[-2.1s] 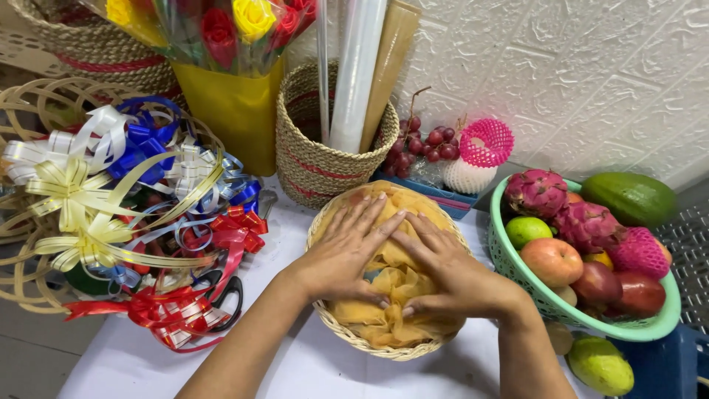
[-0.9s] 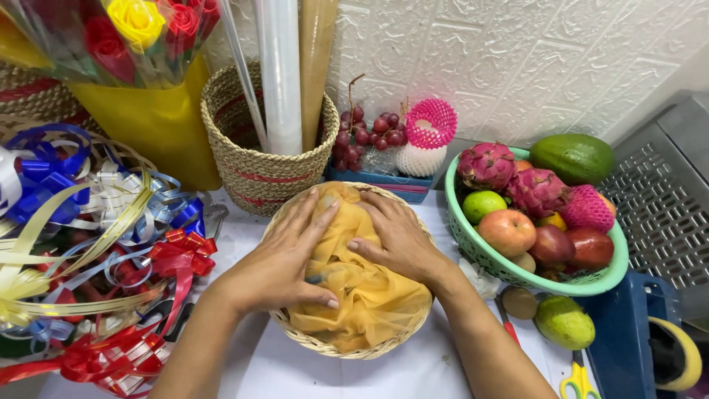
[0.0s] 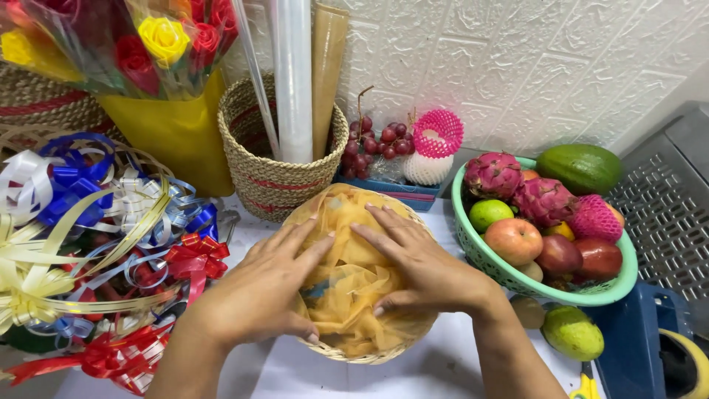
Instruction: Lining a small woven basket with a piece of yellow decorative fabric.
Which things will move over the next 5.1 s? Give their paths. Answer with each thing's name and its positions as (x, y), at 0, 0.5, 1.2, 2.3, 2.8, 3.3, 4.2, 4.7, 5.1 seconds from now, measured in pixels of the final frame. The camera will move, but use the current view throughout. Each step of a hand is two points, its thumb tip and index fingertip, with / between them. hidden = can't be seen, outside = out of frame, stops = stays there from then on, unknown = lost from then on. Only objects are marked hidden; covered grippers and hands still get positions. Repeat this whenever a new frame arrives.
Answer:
left hand: (315, 341)/(332, 236) (305, 283)/(327, 231) (320, 302)/(303, 290) (296, 284)/(306, 275) (285, 276)/(299, 278) (301, 295)/(297, 289) (289, 289)/(294, 275) (291, 285)/(303, 265) (295, 283)/(309, 263)
right hand: (372, 312)/(355, 228) (346, 302)/(343, 258) (337, 286)/(339, 269) (340, 309)/(341, 283) (356, 307)/(336, 305) (334, 312)/(344, 290) (359, 330)/(342, 309) (349, 331)/(338, 309) (389, 334)/(380, 327)

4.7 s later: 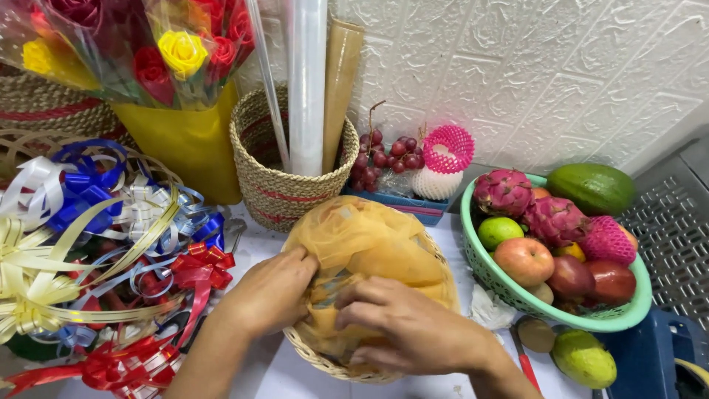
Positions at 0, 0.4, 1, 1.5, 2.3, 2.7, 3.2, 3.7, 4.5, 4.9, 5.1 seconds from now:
left hand: (296, 296)/(309, 276) (300, 295)/(315, 274) (305, 305)/(315, 275) (300, 306)/(307, 282) (321, 313)/(338, 278) (316, 308)/(336, 271) (337, 302)/(331, 278) (341, 303)/(336, 256) (342, 310)/(345, 239) (366, 271)/(346, 205) (368, 264)/(346, 215)
right hand: (356, 349)/(345, 325) (396, 352)/(386, 345) (379, 319)/(374, 309) (343, 325)/(335, 293) (359, 309)/(353, 293) (389, 271)/(382, 254) (378, 295)/(382, 299) (375, 321)/(381, 316) (372, 255)/(374, 215) (362, 272)/(358, 242) (365, 282)/(357, 244)

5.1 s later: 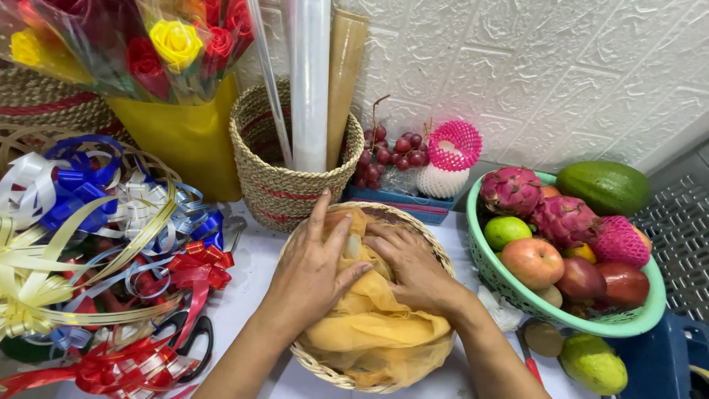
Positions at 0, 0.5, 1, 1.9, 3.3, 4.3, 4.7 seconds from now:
left hand: (370, 265)/(347, 215) (373, 270)/(347, 222) (374, 268)/(344, 222) (373, 265)/(342, 220) (374, 264)/(351, 217) (391, 321)/(348, 230) (391, 306)/(349, 227)
right hand: (367, 283)/(359, 244) (375, 264)/(369, 231) (398, 239)/(386, 218) (418, 317)/(396, 242) (401, 338)/(399, 325) (422, 245)/(420, 220) (383, 245)/(376, 227)

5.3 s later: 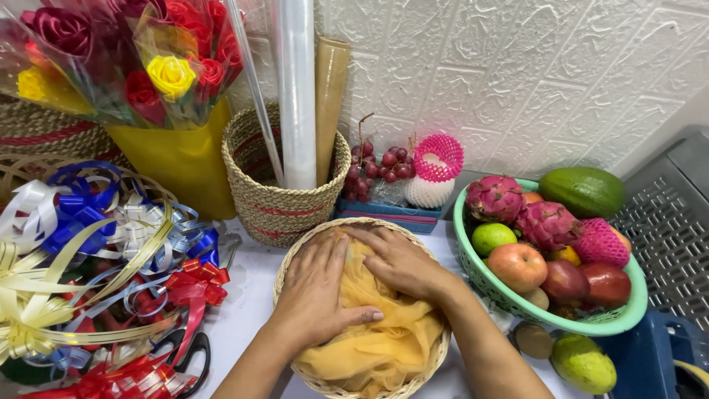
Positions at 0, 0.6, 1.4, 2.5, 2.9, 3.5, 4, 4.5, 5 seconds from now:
left hand: (382, 313)/(343, 235) (373, 303)/(343, 233) (373, 297)/(344, 234) (374, 312)/(350, 242) (374, 310)/(343, 232) (384, 305)/(362, 242) (390, 349)/(361, 251) (386, 345)/(363, 254) (385, 344)/(361, 258)
right hand: (365, 257)/(349, 228) (338, 351)/(329, 337) (322, 367)/(304, 353) (428, 290)/(421, 273) (369, 261)/(360, 232) (369, 260)/(363, 232) (405, 314)/(386, 235) (402, 344)/(377, 248) (346, 252)/(331, 228)

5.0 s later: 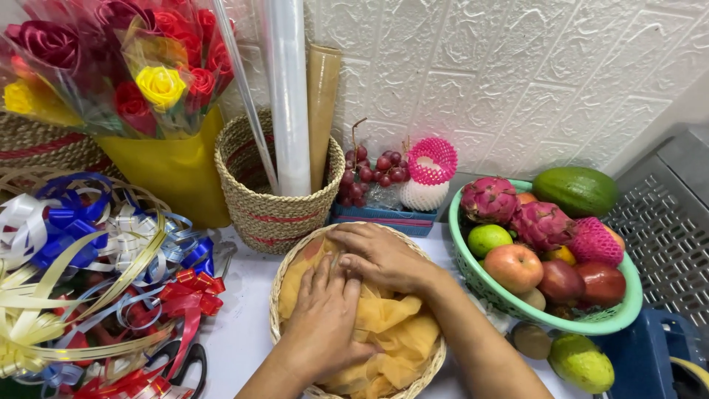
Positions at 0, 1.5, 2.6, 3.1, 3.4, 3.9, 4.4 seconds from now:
left hand: (383, 349)/(356, 263) (375, 362)/(362, 259) (389, 394)/(407, 285) outside/(426, 308) (411, 397)/(445, 317) (392, 362)/(411, 283) (352, 286)/(333, 242)
right hand: (342, 259)/(326, 234) (361, 304)/(365, 244) (365, 298)/(362, 250) (369, 303)/(365, 250) (362, 302)/(364, 249) (365, 297)/(364, 246) (361, 304)/(364, 249)

